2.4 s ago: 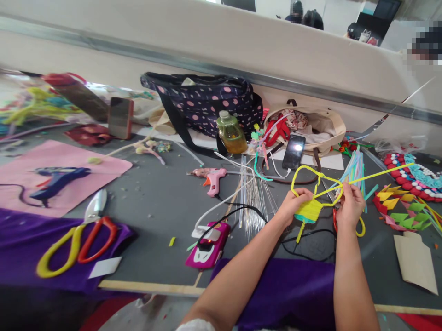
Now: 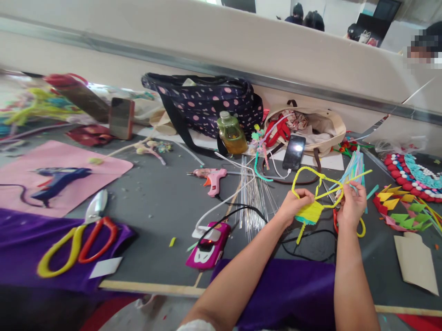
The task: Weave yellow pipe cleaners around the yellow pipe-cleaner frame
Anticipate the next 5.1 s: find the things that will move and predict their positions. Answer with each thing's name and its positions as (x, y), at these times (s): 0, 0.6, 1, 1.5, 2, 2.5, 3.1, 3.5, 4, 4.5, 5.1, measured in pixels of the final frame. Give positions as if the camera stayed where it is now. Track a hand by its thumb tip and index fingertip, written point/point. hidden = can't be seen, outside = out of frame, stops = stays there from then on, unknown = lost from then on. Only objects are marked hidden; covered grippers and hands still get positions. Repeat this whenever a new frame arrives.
long yellow pipe cleaner: (344, 185) (340, 182) (342, 183) (348, 182) (348, 183) (352, 185) (354, 185) (345, 182) (342, 185) (344, 185) (346, 185)
left hand: (314, 201)/(313, 201) (314, 199)/(312, 200) (316, 201)/(315, 202) (312, 197)/(312, 201) (307, 191)/(310, 198) (312, 199)/(310, 200) (314, 201)/(311, 202) stops
right hand: (346, 185)/(350, 185) (338, 187)/(343, 178) (344, 188)/(345, 180) (344, 189)/(345, 182) (342, 190)/(341, 186) (345, 190)/(343, 187) (343, 190)/(342, 187) (343, 190)/(340, 183) (341, 190)/(340, 183) (344, 188)/(343, 185) (345, 186)/(343, 190)

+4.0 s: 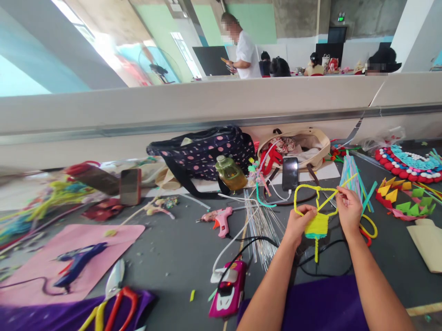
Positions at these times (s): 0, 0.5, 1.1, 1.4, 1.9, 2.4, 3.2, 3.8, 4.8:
long yellow pipe cleaner: (339, 189) (341, 189) (342, 188) (342, 190) (347, 189) stops
right hand: (339, 194)/(337, 188) (341, 192)/(340, 189) (341, 190)/(342, 194) (341, 191)/(341, 194) (344, 193)/(341, 190) (345, 190)/(343, 187) (343, 191)/(344, 196) stops

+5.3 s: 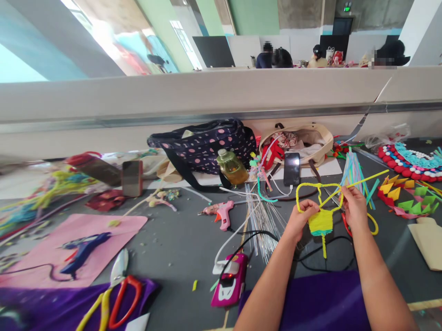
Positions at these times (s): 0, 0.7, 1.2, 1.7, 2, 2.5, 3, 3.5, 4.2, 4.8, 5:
left hand: (320, 208)/(318, 209) (320, 212)/(318, 213) (322, 213)/(321, 213) (319, 209)/(317, 211) (324, 210)/(320, 209) (327, 211)/(324, 214) (328, 213)/(325, 215) (327, 213)/(325, 215) stops
right hand: (342, 187)/(344, 193) (343, 187)/(341, 190) (345, 186)/(341, 191) (350, 185)/(348, 192) (350, 186)/(348, 194) (345, 186)/(344, 195) (350, 185)/(349, 195) (348, 185)/(349, 195) (349, 190)/(347, 184) (346, 192)/(350, 179) (347, 191)/(346, 179)

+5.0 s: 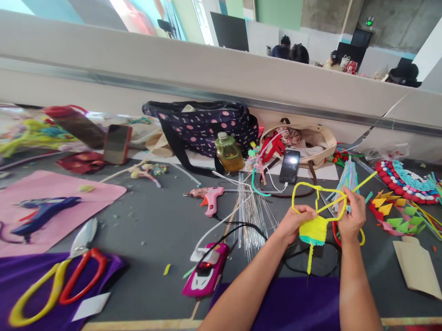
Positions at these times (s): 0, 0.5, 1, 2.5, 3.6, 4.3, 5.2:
yellow pipe-cleaner frame with woven yellow and teal base: (314, 226) (315, 226) (315, 227) (314, 225) (311, 221) (308, 215) (301, 209)
long yellow pipe cleaner: (347, 194) (349, 195) (342, 197) (333, 206) (326, 199) (319, 192) (312, 188)
left hand: (319, 216)/(316, 217) (319, 216)/(316, 217) (319, 217)/(316, 218) (319, 216)/(316, 218) (314, 211)/(312, 212) (311, 205)/(309, 207) (305, 201)/(303, 203)
right hand: (344, 200)/(345, 188) (344, 201)/(351, 190) (344, 201)/(345, 192) (344, 197)/(338, 200) (340, 194)/(337, 193) (314, 201)/(313, 204) (306, 207)/(304, 212)

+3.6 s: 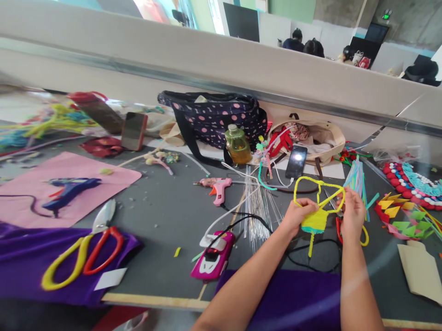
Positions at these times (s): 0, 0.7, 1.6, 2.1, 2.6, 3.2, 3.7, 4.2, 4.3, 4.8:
yellow pipe-cleaner frame with woven yellow and teal base: (316, 217) (313, 211) (307, 204) (306, 195) (312, 209) (321, 220) (322, 221) (317, 215) stops
long yellow pipe cleaner: (332, 197) (326, 189) (319, 185) (318, 185) (321, 188) (332, 203) (334, 204) (329, 196) stops
left hand: (320, 208)/(317, 209) (317, 202)/(314, 204) (311, 197)/(309, 199) (312, 197)/(309, 201) (315, 200)/(311, 202) (327, 216)/(319, 210) (325, 217)/(319, 215) (318, 210)/(314, 208) stops
right hand: (347, 193)/(343, 192) (320, 198)/(319, 201) (312, 203)/(310, 208) (306, 209)/(305, 209) (332, 196)/(332, 194) (343, 193)/(342, 200) (345, 193)/(343, 202) (323, 201)/(322, 203) (322, 201)/(322, 204) (318, 202)/(319, 207)

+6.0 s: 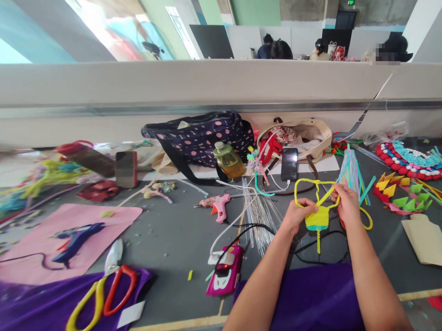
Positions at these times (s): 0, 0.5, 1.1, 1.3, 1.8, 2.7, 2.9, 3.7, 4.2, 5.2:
yellow pipe-cleaner frame with woven yellow and teal base: (318, 213) (316, 212) (315, 210) (315, 211) (317, 208) (315, 207) (315, 207) (315, 207) (316, 208) (319, 201)
long yellow pipe cleaner: (326, 196) (324, 193) (322, 191) (324, 190) (326, 189) (324, 187) (324, 188) (323, 188) (325, 189) (332, 188)
left hand: (320, 209)/(316, 208) (318, 207)/(314, 207) (317, 206)/(312, 206) (317, 206)/(313, 205) (314, 203)/(312, 200) (313, 203)/(309, 200) (313, 202)/(309, 200) (313, 201)/(309, 198) (313, 202)/(306, 194) (310, 197)/(307, 194)
right hand: (334, 184)/(333, 188) (323, 191)/(323, 197) (324, 193)/(321, 197) (318, 199)/(317, 201) (318, 197)/(320, 199) (316, 197)/(316, 200) (316, 196)/(316, 200) (316, 196)/(317, 199) (317, 195)/(318, 199) (321, 193)/(322, 196)

